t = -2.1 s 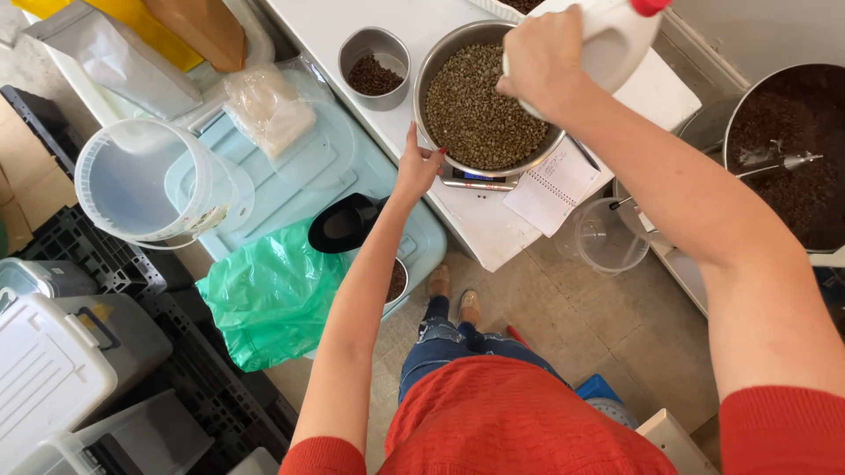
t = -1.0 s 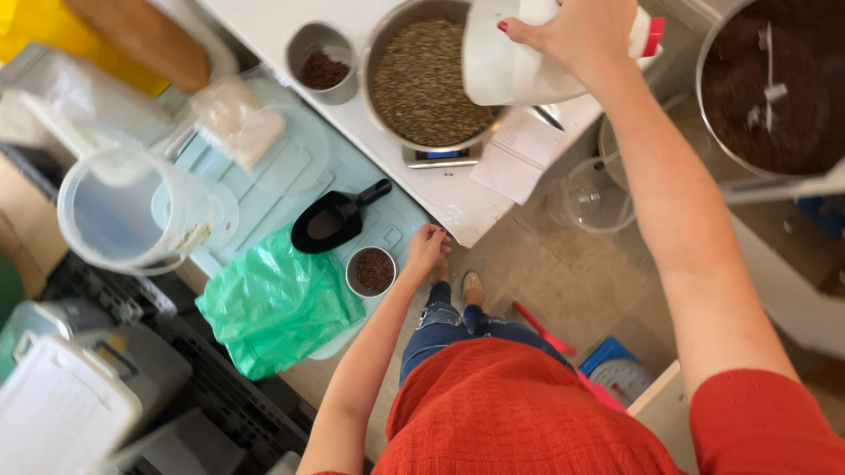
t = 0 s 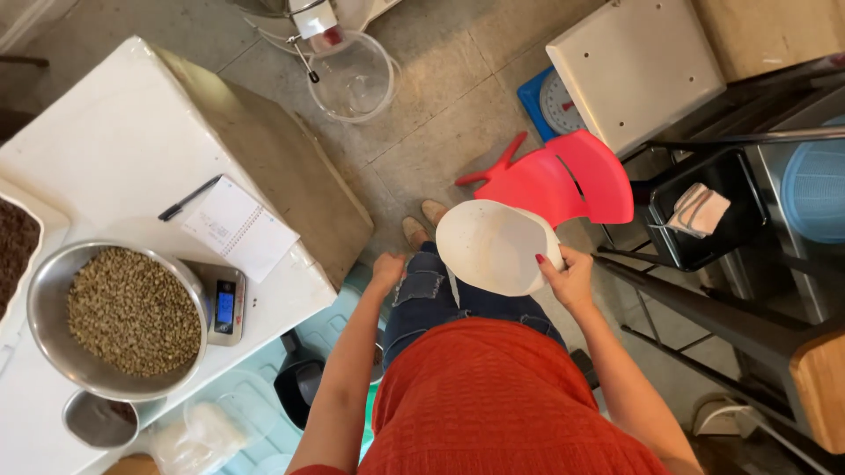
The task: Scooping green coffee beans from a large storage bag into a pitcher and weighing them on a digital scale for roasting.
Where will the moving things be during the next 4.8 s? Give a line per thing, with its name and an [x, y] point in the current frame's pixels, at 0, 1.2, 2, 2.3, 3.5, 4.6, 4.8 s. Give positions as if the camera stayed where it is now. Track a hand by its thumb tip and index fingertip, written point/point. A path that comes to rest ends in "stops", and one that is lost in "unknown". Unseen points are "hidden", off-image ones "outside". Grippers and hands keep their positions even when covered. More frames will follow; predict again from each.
white plastic jug scoop with red cap: [499, 247] [483, 309] outside outside outside outside outside
left hand: [403, 256]/[403, 267] [444, 357]/[453, 354] outside outside outside outside outside
right hand: [538, 254]/[545, 259] [513, 290]/[525, 290] outside outside outside outside outside

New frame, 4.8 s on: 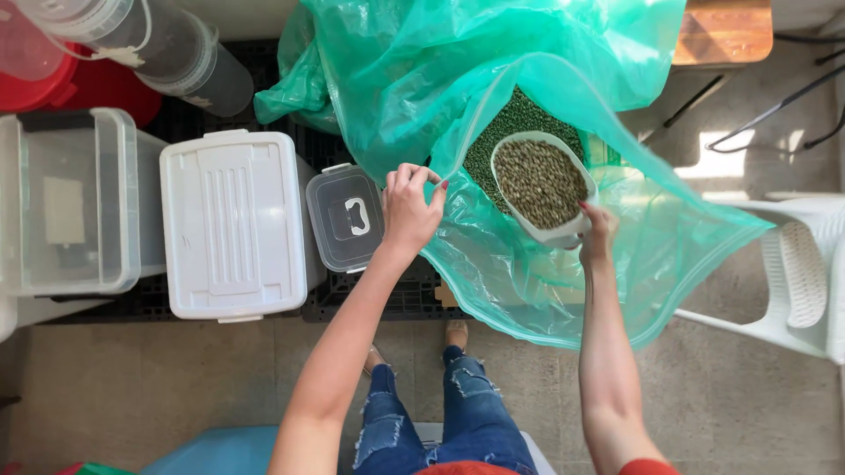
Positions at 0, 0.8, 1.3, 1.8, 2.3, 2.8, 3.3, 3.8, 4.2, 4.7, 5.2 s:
white plastic jug scoop with red cap: [544, 187] [276, 364] [27, 414] outside outside outside outside outside outside outside outside
large green plastic bag of coffee beans: [574, 211] [553, 218] stops
left hand: [441, 190]/[435, 187] [209, 361]/[219, 361] outside/[47, 471] outside outside outside outside outside outside outside outside
right hand: [582, 203]/[582, 217] [317, 351]/[331, 355] [28, 378]/[41, 375] outside outside outside outside outside outside unknown

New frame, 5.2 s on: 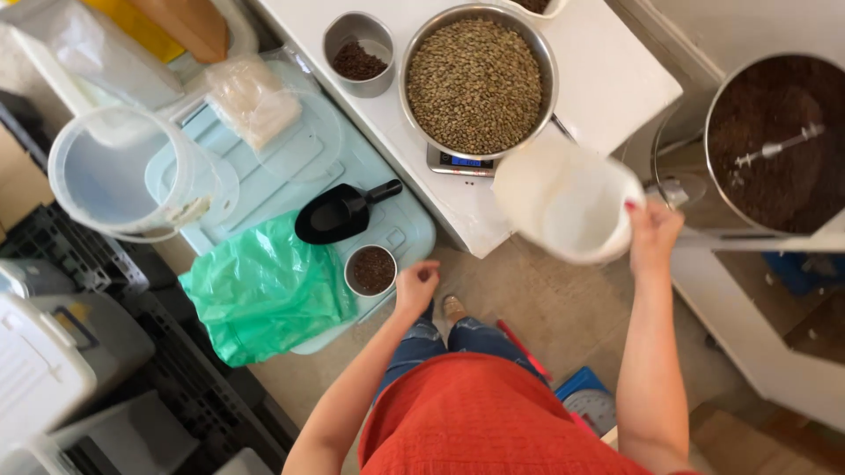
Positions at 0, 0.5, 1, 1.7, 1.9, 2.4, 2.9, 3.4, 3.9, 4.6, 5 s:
white plastic jug scoop with red cap: [568, 201] [422, 337] [224, 447] outside outside outside outside outside outside outside outside
left hand: [433, 273]/[439, 265] [364, 385]/[365, 386] outside outside [46, 444]/[57, 441] outside outside outside outside outside [58, 365]/[54, 358]
right hand: [628, 201]/[630, 213] [449, 300]/[465, 301] [231, 405]/[254, 400] outside/[17, 320] outside outside outside outside outside outside outside

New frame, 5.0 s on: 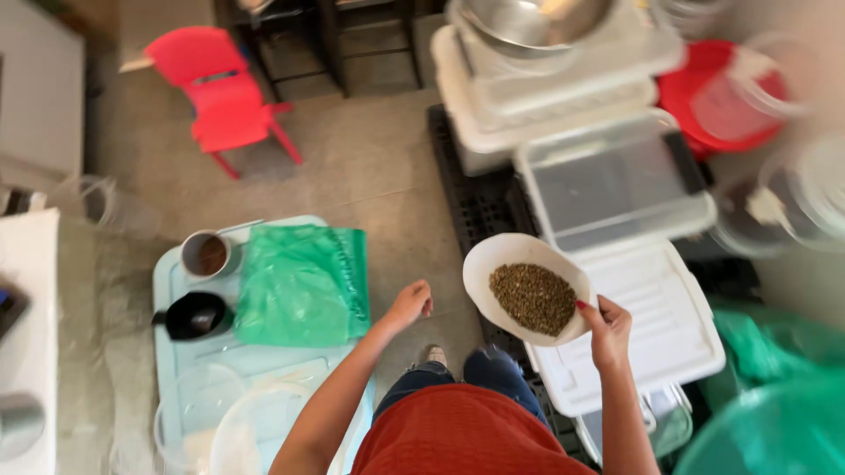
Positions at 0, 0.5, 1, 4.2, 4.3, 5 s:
white plastic jug scoop with red cap: [528, 289] [373, 107] [156, 73] outside outside outside
left hand: [432, 293]/[433, 301] [341, 218]/[353, 223] [266, 203]/[276, 203] [80, 223]/[83, 218] [79, 222]/[82, 217] [160, 211]/[161, 209]
right hand: [579, 305]/[580, 309] [403, 90]/[413, 94] [162, 36]/[178, 34] outside outside outside

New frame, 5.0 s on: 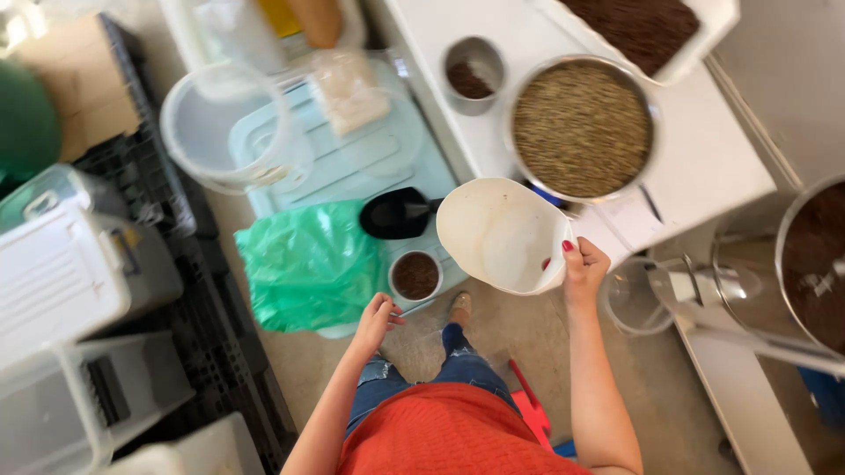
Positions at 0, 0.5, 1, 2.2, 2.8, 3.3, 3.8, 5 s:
white plastic jug scoop with red cap: [506, 236] [240, 218] [70, 179] outside outside outside outside outside
left hand: [391, 303]/[395, 307] [195, 376]/[200, 377] [78, 355]/[86, 358] outside outside outside outside/[7, 213] [262, 406]/[257, 403]
right hand: [562, 243]/[567, 266] [282, 206]/[302, 228] [96, 154]/[117, 173] outside outside outside outside outside

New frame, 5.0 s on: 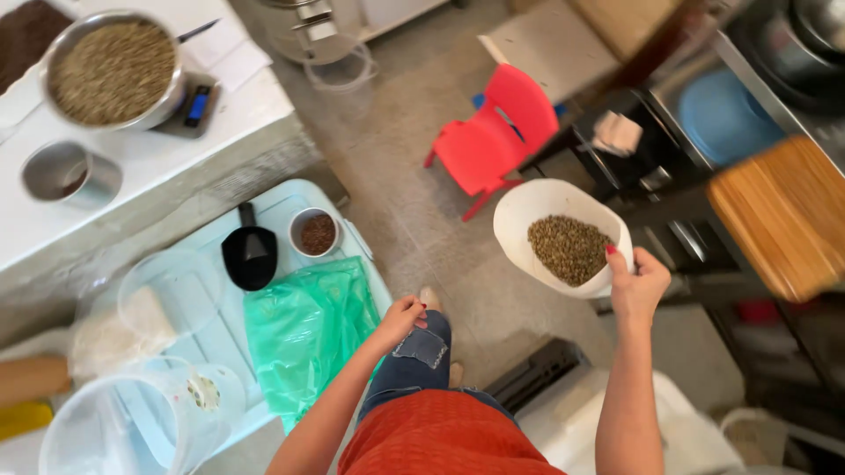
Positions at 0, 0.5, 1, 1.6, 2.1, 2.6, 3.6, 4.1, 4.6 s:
white plastic jug scoop with red cap: [562, 237] [326, 9] outside outside outside outside outside outside outside
left hand: [424, 306]/[425, 314] [367, 212]/[373, 213] [307, 176]/[313, 175] [278, 155]/[282, 155] [263, 139]/[273, 137] [266, 141]/[275, 139] [268, 140]/[277, 138] stops
right hand: [613, 251]/[618, 266] outside outside outside outside outside outside outside outside

